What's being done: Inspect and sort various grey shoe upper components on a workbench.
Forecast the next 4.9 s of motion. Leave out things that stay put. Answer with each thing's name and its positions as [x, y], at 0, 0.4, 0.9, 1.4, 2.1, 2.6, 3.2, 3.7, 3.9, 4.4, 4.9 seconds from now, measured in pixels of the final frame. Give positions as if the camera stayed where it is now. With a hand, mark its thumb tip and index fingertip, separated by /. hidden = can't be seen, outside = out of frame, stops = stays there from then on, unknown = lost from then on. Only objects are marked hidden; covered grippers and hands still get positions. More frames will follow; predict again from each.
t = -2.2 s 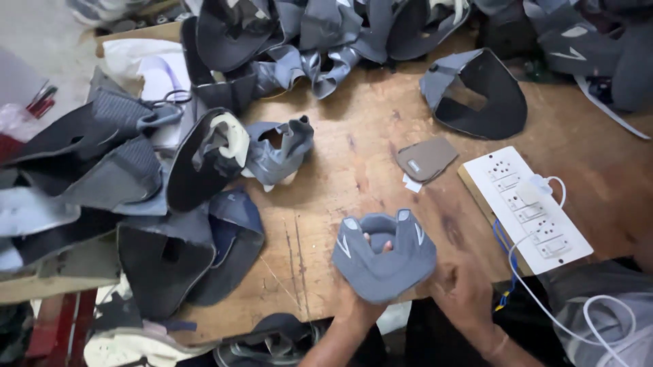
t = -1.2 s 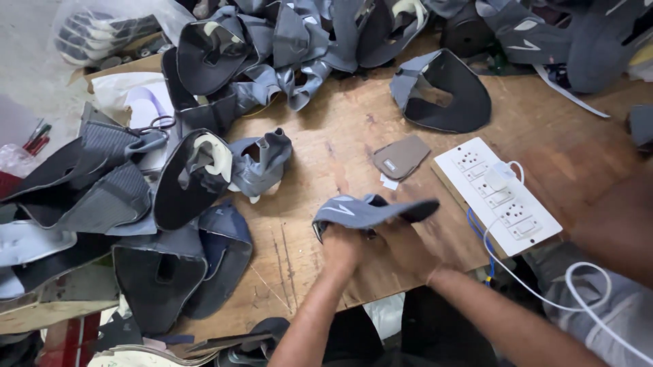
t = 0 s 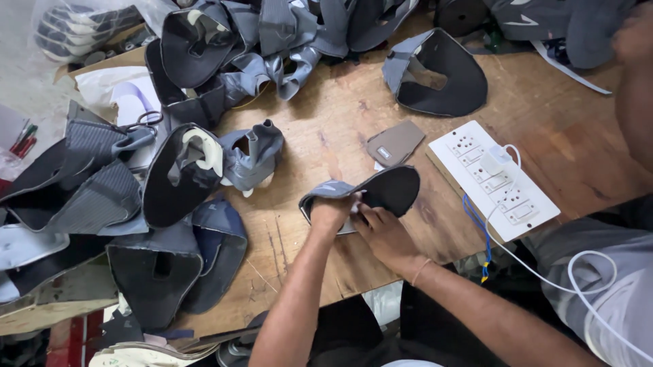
grey shoe upper with white logo: [359, 196] [361, 196] [359, 201] [360, 200] [385, 185] [387, 194] [370, 210] [376, 207] [367, 209] [361, 199] [377, 223]
left hand: [357, 195]/[346, 195] [352, 195]/[346, 194] [349, 198]/[340, 184] [353, 207]/[353, 197] [373, 236]/[372, 219] [378, 232]/[376, 210] [354, 221]/[357, 204] [378, 253]/[358, 220] [373, 253]/[355, 224] [328, 218]/[326, 200] [439, 250]/[432, 241]
right hand: [369, 234]/[355, 216] [368, 235]/[353, 216] [368, 239]/[349, 219] [374, 229]/[361, 213] [394, 200]/[387, 201] [378, 208]/[367, 208] [372, 232]/[363, 218] [372, 214]/[368, 203] [361, 215]/[358, 207] [347, 234]/[340, 213] [369, 226]/[362, 215]

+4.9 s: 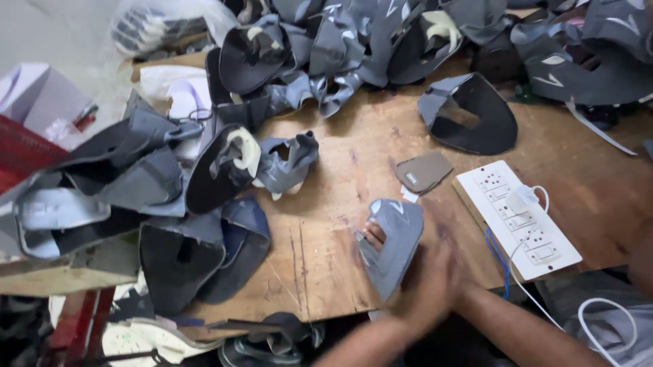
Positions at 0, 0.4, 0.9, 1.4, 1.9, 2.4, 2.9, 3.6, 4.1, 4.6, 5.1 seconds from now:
grey shoe upper with white logo: [391, 243] [363, 249] [346, 243] [344, 250] [344, 250] [345, 250] [348, 233] [358, 231] [367, 230] [361, 244] [345, 253]
left hand: [450, 274]/[444, 266] [365, 260]/[367, 233] [361, 257]/[359, 230] [363, 260]/[360, 231] [359, 261]/[359, 237] [362, 263]/[364, 243] [369, 248]/[367, 218] [365, 230]/[367, 218] [375, 235]/[377, 220] [371, 244]/[373, 228] [355, 234]/[359, 223]
right hand: [383, 245]/[377, 233] [386, 256]/[379, 243] [374, 267]/[368, 251] [369, 270]/[358, 249] [377, 261]/[379, 251] [377, 265]/[376, 249] [386, 245]/[384, 241] [382, 236]/[386, 222] [391, 242]/[390, 236] [381, 270]/[383, 247] [367, 262]/[366, 240]

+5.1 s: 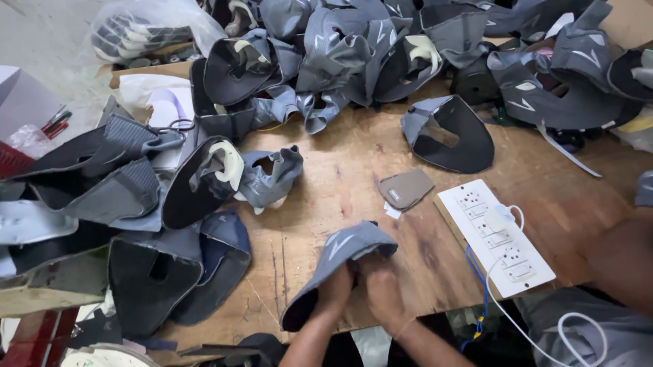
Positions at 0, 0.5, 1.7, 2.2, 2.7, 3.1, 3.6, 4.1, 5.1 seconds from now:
grey shoe upper with white logo: [337, 265] [348, 251] hidden hidden hidden hidden hidden hidden hidden
grey shoe upper with black lining: [448, 135] [448, 135] [448, 135] [451, 140] [368, 282] [382, 251] [387, 256] [410, 281] [399, 251]
left hand: [348, 246]/[352, 235] [346, 246]/[336, 225] unknown
right hand: [359, 275]/[359, 252] [372, 267]/[369, 255] [378, 309]/[363, 305] [410, 146]/[405, 139] [394, 282]/[386, 254] [409, 271]/[405, 258] [384, 287]/[385, 269] [385, 291]/[376, 263] [379, 257]/[373, 227]

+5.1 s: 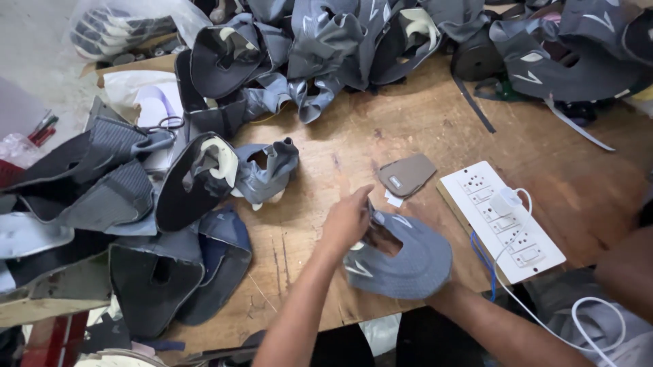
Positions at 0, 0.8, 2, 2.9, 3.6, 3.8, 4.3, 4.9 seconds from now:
grey shoe upper with black lining: [398, 255] [330, 224] [356, 223] [356, 219] [361, 223] [359, 227] [357, 218] [349, 226]
left hand: [364, 209]/[368, 192] [336, 244]/[337, 242] [367, 234]/[367, 232] [374, 249]/[364, 238] [367, 237]/[366, 234] [366, 233]/[363, 238] [364, 219]/[368, 222] [360, 226]/[356, 227]
right hand: [378, 261]/[370, 232] [351, 257]/[351, 232] [359, 267]/[362, 251] [362, 260]/[370, 241] [363, 261]/[368, 244] [363, 261]/[368, 241] [357, 260]/[359, 240] [356, 292]/[361, 254]

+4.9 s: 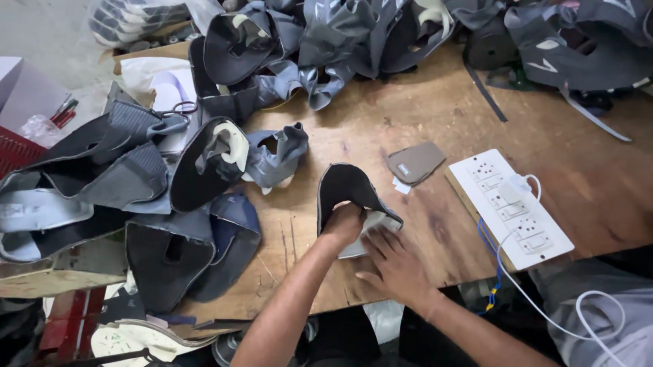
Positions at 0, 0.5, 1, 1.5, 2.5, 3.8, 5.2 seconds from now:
grey shoe upper with black lining: [354, 209] [354, 224] [364, 211] [384, 258] [363, 249] [374, 205] [376, 202]
left hand: [366, 213]/[362, 213] [363, 228]/[378, 225] [372, 240]/[369, 227] [378, 274]/[377, 235] [378, 282]/[367, 236] [353, 209]/[352, 209] [361, 234]/[361, 219]
right hand: [359, 274]/[365, 238] [361, 257]/[363, 233] [375, 222]/[382, 214] [410, 259]/[406, 244] [398, 273]/[396, 253] [384, 238]/[368, 222] [393, 203]/[390, 196]

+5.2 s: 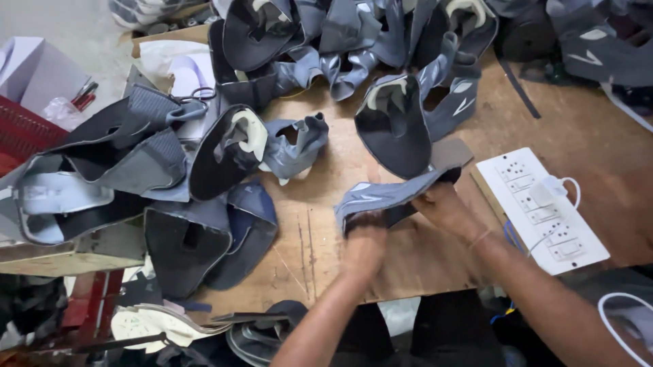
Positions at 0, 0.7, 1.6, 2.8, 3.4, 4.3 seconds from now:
grey shoe upper with black lining: [393, 199] [398, 204] [413, 225] [371, 212] [382, 216] [361, 227]
left hand: [376, 231]/[376, 216] [413, 257]/[397, 232] [445, 313]/[443, 299] [382, 211]/[385, 200] [393, 211]/[394, 198] [380, 224]/[380, 208]
right hand: [410, 200]/[407, 193] [399, 232]/[385, 217] [388, 221]/[392, 216] [401, 220]/[410, 213] [409, 228]/[408, 217] [385, 247]/[382, 216]

